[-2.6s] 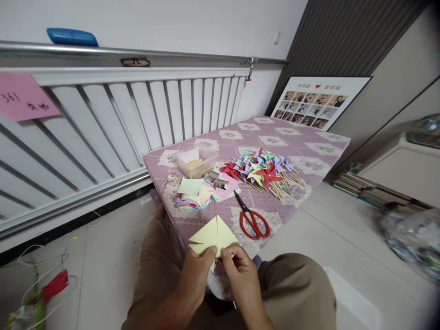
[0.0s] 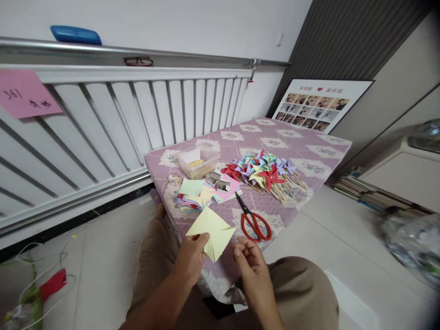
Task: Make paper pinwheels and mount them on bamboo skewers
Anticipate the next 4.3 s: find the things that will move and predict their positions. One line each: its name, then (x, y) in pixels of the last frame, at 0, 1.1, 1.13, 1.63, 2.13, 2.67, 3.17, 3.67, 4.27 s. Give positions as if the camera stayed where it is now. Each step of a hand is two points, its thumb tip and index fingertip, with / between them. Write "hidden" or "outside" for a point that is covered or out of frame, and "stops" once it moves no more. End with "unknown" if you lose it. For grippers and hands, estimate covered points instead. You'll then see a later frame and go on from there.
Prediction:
yellow paper pinwheel: (210, 234) (217, 237) (217, 237) (218, 241) (219, 242) (219, 245) (225, 260) (230, 252) (228, 245)
left hand: (214, 232)/(216, 230) (218, 242)/(218, 249) (218, 243)/(218, 250) (218, 246)/(218, 256) (220, 248)/(219, 256) (216, 250)/(218, 258) (214, 263)/(216, 261) unknown
right hand: (235, 247)/(236, 241) (225, 252)/(225, 262) (225, 251)/(226, 262) (226, 248)/(228, 262) (226, 250)/(229, 264) (245, 244)/(249, 235) (220, 261)/(214, 252) (225, 254)/(220, 249) (227, 247)/(222, 243)

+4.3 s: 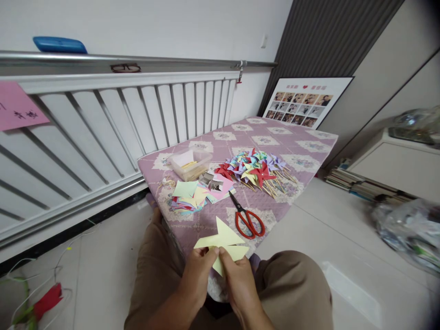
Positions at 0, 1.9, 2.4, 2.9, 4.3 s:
yellow paper pinwheel: (221, 243) (209, 238) (212, 239) (214, 242) (209, 244)
left hand: (221, 246)/(222, 244) (208, 236)/(210, 234) (212, 241)/(213, 239) (216, 243)/(215, 245) (204, 242)/(208, 243)
right hand: (219, 245)/(215, 242) (221, 258)/(213, 249) (218, 251)/(217, 261) (221, 248)/(222, 260) (240, 247)/(239, 246)

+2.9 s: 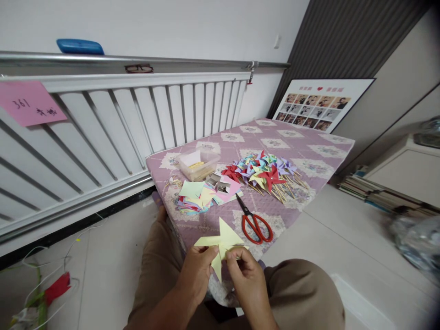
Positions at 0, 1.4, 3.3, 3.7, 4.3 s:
yellow paper pinwheel: (221, 245) (215, 247) (222, 263) (221, 260) (219, 253)
left hand: (223, 246)/(222, 248) (211, 244)/(215, 245) (218, 262)/(221, 263) unknown
right hand: (228, 251)/(229, 264) (248, 252)/(246, 252) (227, 261)/(231, 272) (226, 257)/(231, 266) (223, 253)/(228, 225)

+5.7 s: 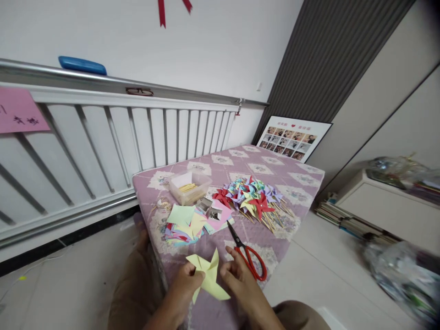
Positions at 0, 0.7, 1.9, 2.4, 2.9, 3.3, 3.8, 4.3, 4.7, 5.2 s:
yellow paper pinwheel: (208, 275) (206, 250) hidden (208, 249) (202, 246) (198, 243) (194, 241) (196, 242) (198, 244) (209, 263)
left hand: (206, 272)/(207, 272) (204, 251)/(207, 250) unknown
right hand: (220, 266)/(224, 248) (210, 214)/(212, 212) (209, 216)/(210, 212) (210, 216)/(212, 213) (210, 212)/(212, 211) (218, 240)/(217, 245) (223, 256)/(221, 260) (217, 253)/(215, 256) (225, 260)/(227, 272) (228, 271)/(231, 283)

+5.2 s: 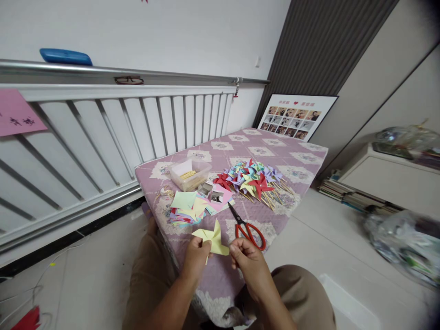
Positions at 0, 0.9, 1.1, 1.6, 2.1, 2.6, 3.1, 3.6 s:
yellow paper pinwheel: (212, 239) (221, 243) (220, 243) (221, 244) (223, 247) (221, 246) (225, 250) (227, 256)
left hand: (211, 242)/(212, 243) (220, 250)/(222, 251) (221, 250)/(222, 251) (220, 251)/(224, 250) (221, 254)/(226, 255) (219, 254)/(225, 250) (219, 255)/(225, 251) (217, 258)/(222, 257)
right hand: (228, 243)/(231, 253) (226, 253)/(225, 260) (226, 253)/(225, 260) (228, 254)/(225, 260) (228, 256)/(226, 261) (226, 255)/(229, 262) (226, 255)/(233, 237) (226, 258)/(221, 254)

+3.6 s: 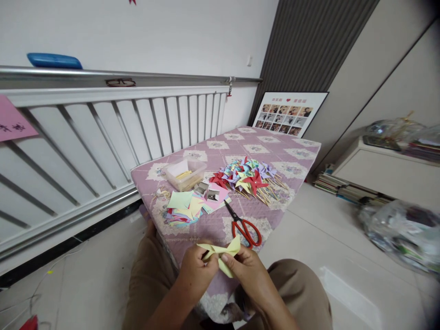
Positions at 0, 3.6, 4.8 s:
left hand: (212, 254)/(218, 254) (193, 167)/(191, 171) (195, 155)/(193, 156)

